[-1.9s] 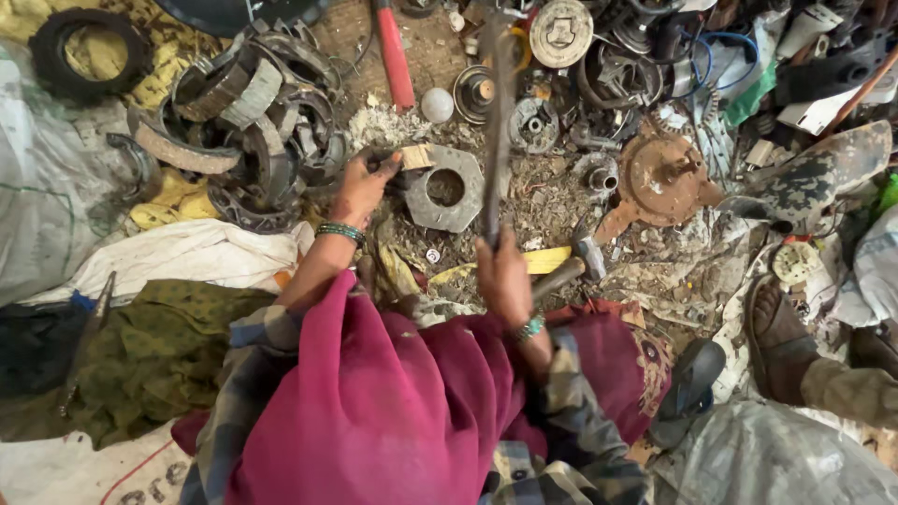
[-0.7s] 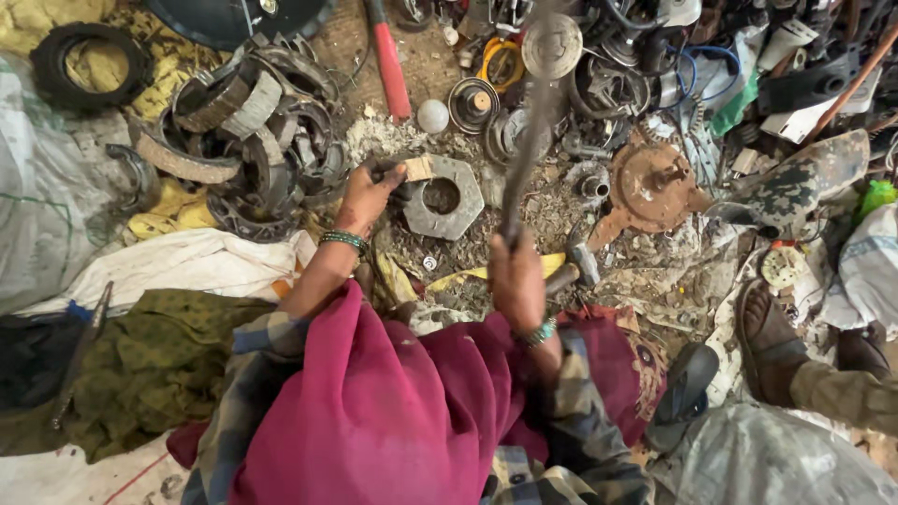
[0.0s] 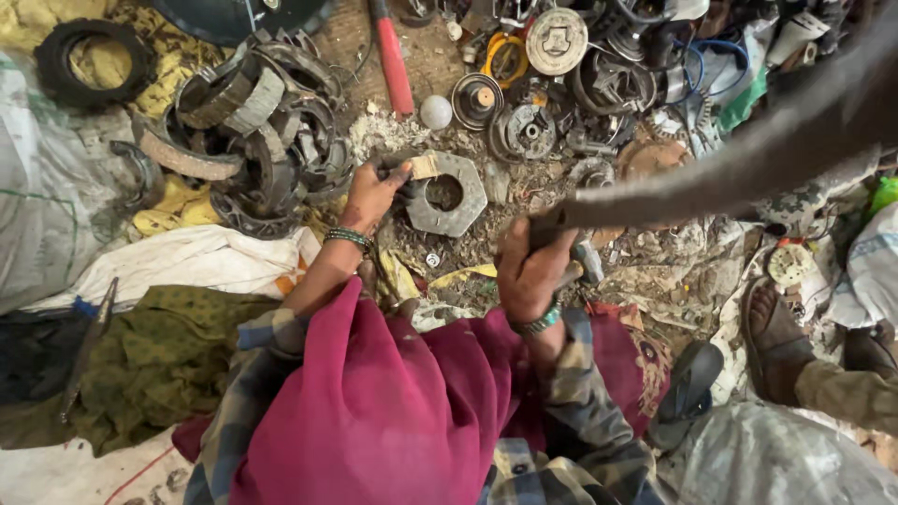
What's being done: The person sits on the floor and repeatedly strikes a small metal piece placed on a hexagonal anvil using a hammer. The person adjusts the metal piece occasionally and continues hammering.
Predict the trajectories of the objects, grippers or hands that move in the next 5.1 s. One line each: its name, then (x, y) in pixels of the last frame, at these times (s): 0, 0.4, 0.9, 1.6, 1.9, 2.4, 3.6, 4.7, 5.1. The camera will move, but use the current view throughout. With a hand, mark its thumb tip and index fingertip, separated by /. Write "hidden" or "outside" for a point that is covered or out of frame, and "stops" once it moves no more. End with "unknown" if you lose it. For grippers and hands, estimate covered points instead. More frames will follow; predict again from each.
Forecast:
curved dark machete: (730, 171) (517, 113) (507, 148) (680, 154) (442, 186) (485, 150) (467, 208) (493, 208) (650, 202)
small curved brake shoe with tan lining: (415, 167) (416, 173) (400, 157) (406, 163) (395, 155) (390, 156) (415, 196) (453, 206) (451, 211)
left hand: (410, 165)/(410, 163) (410, 171)/(404, 162) (387, 164)/(385, 177) (398, 162)/(398, 163) (385, 157)/(385, 157) (378, 154)/(377, 160) (395, 194)/(400, 179) (430, 223)/(432, 208) (433, 213)/(440, 200)
right hand: (518, 232)/(523, 225) (491, 228)/(502, 224) (482, 240)/(497, 235) (506, 245)/(510, 245) (463, 254)/(473, 241) (453, 236)/(467, 232) (473, 286)/(482, 282) (485, 292)/(498, 284) (536, 277)/(543, 270)

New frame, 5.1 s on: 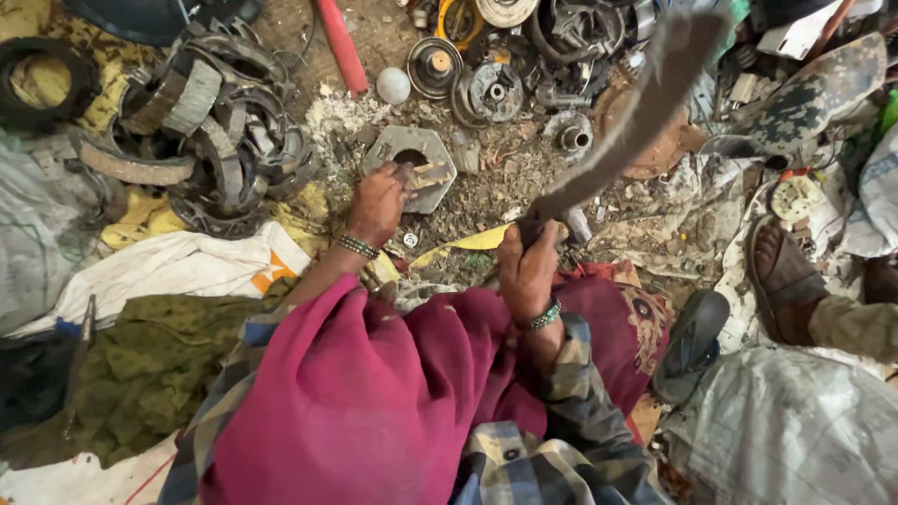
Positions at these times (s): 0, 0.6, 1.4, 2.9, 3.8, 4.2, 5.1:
curved dark machete: (624, 140) (721, 198) (460, 163) (492, 155) (584, 114) (511, 146) (729, 262)
left hand: (403, 182)/(410, 167) (403, 190)/(406, 178) (400, 180)/(410, 168) (407, 182)/(410, 178) (412, 190)/(401, 190) (403, 192)/(403, 179) (407, 195)/(404, 202)
right hand: (512, 235)/(522, 227) (525, 234)/(527, 229) (469, 249)/(482, 243) (482, 244)/(505, 228) (515, 231)/(530, 222) (491, 237)/(505, 232) (520, 242)/(520, 242)

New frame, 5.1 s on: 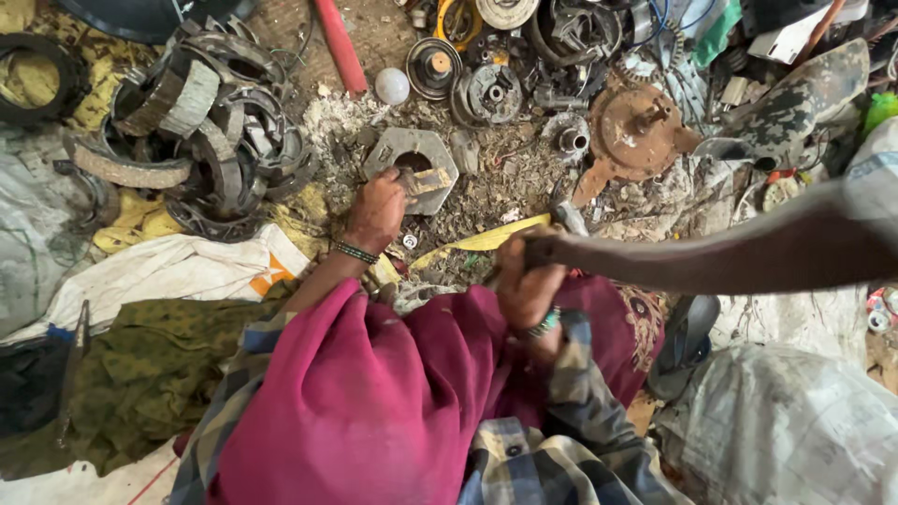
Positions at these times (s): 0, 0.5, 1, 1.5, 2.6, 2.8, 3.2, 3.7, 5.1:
curved dark machete: (723, 262) (723, 151) (575, 126) (507, 146) (464, 178) (683, 139) (484, 159) (462, 193) (564, 119)
left hand: (402, 196)/(399, 203) (401, 195)/(402, 185) (407, 183)/(398, 199) (400, 194)/(401, 187) (401, 194)/(398, 195) (407, 191)/(401, 195) (400, 190)/(401, 186) (396, 186)/(390, 173) (403, 194)/(398, 198)
right hand: (517, 243)/(518, 243) (542, 243)/(547, 229) (515, 239)/(524, 234) (488, 248)/(501, 244) (471, 254)/(484, 244) (522, 236)/(529, 227) (479, 252)/(493, 241) (476, 247)/(486, 240) (505, 225)/(509, 219)

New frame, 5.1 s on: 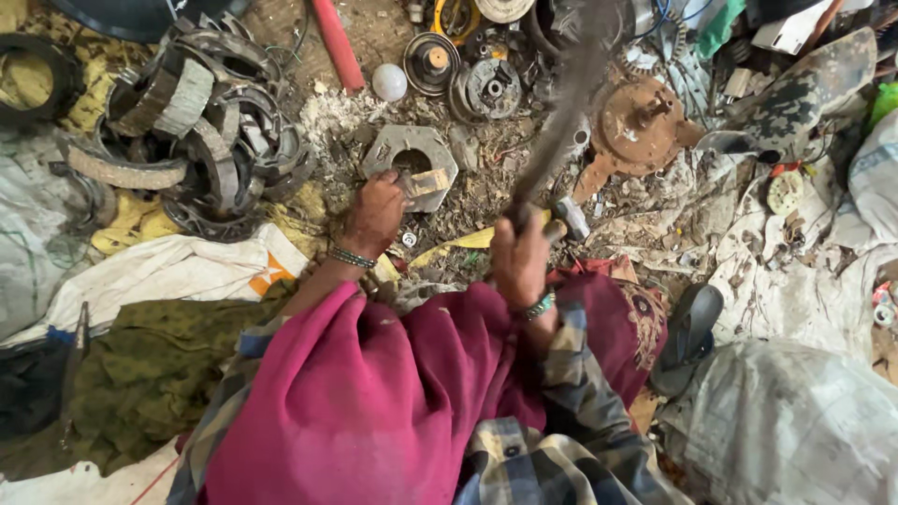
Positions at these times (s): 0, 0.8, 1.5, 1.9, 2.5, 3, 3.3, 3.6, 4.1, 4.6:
curved dark machete: (564, 119) (457, 189) (479, 163) (479, 166) stops
small curved brake shoe with tan lining: (421, 182) (421, 192) (415, 186) (418, 184) (414, 185) (376, 152) (410, 142) (430, 158) (430, 212) (380, 137)
left hand: (403, 196)/(398, 199) (402, 206)/(401, 196) (392, 199)/(398, 174) (403, 210)/(392, 174) (402, 211)/(387, 181) (372, 187)/(347, 165) (407, 173)/(390, 152) (421, 190)/(410, 175) (422, 230)/(403, 219) (360, 154)/(349, 157)
right hand: (505, 226)/(510, 221) (470, 231)/(484, 226) (472, 246)/(486, 243) (474, 250)/(481, 259) (472, 253)/(479, 259) stops

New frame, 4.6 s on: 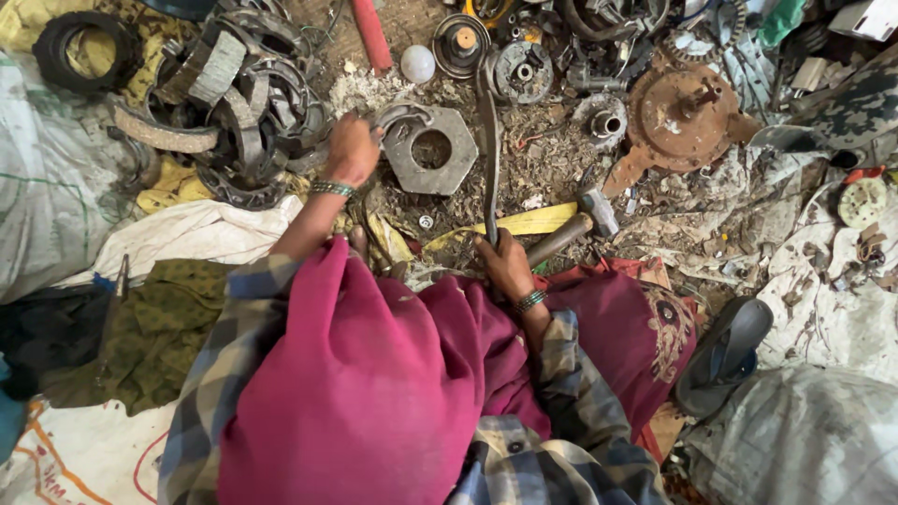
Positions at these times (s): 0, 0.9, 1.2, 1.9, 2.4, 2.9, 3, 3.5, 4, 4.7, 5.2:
curved dark machete: (492, 151) (491, 157) (493, 152) (493, 156) (490, 156) (489, 157) (489, 151) (469, 153) (479, 159) (528, 151) (541, 165)
small curved brake shoe with tan lining: (401, 115) (425, 191) (420, 178) (449, 171) (450, 152) (446, 175) (448, 169) stops
left hand: (381, 131)/(370, 134) (404, 200)/(401, 207) (401, 191)/(392, 195) (432, 182)/(424, 150) (436, 175)/(424, 139) (435, 195)/(428, 162) (437, 189)/(429, 155) (426, 184)/(432, 156) (421, 182)/(431, 156) (432, 187)/(429, 159) (426, 180)/(431, 156)
right hand: (478, 239)/(492, 244) (477, 237)/(493, 241) (478, 237)/(492, 241) (478, 239)/(492, 243) (477, 241)/(493, 242) (478, 238)/(493, 237) (480, 237)/(493, 230) (478, 242)/(494, 233) (484, 244)/(500, 234) (498, 244)/(513, 234) (494, 250)/(509, 240)

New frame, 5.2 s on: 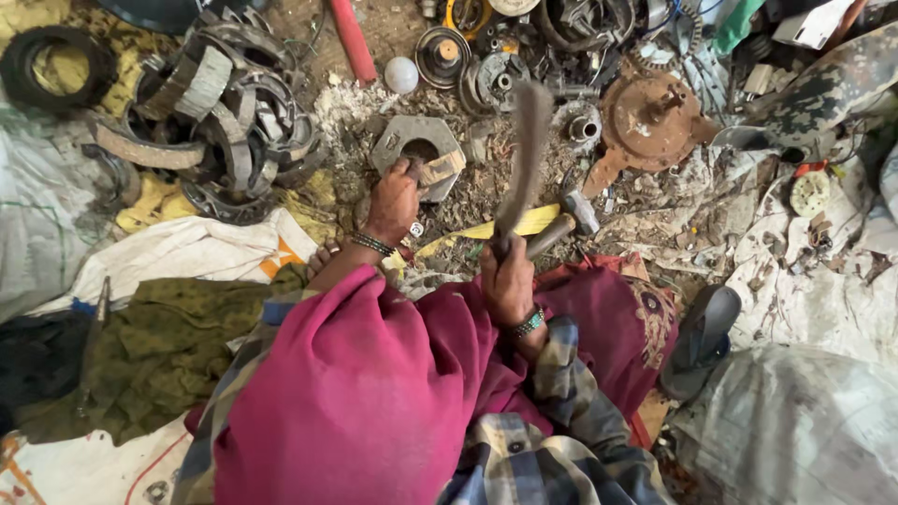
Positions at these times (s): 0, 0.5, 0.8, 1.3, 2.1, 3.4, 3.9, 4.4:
curved dark machete: (526, 168) (547, 146) (481, 159) (450, 169) (535, 125) (472, 156) (515, 150) (594, 157)
right hand: (486, 252)/(499, 242) (494, 243)/(504, 236) (482, 240)/(494, 236) (465, 246)/(475, 240) (497, 241)/(503, 236) (474, 234)/(488, 231) (487, 230)/(497, 225) (507, 234)/(510, 232)

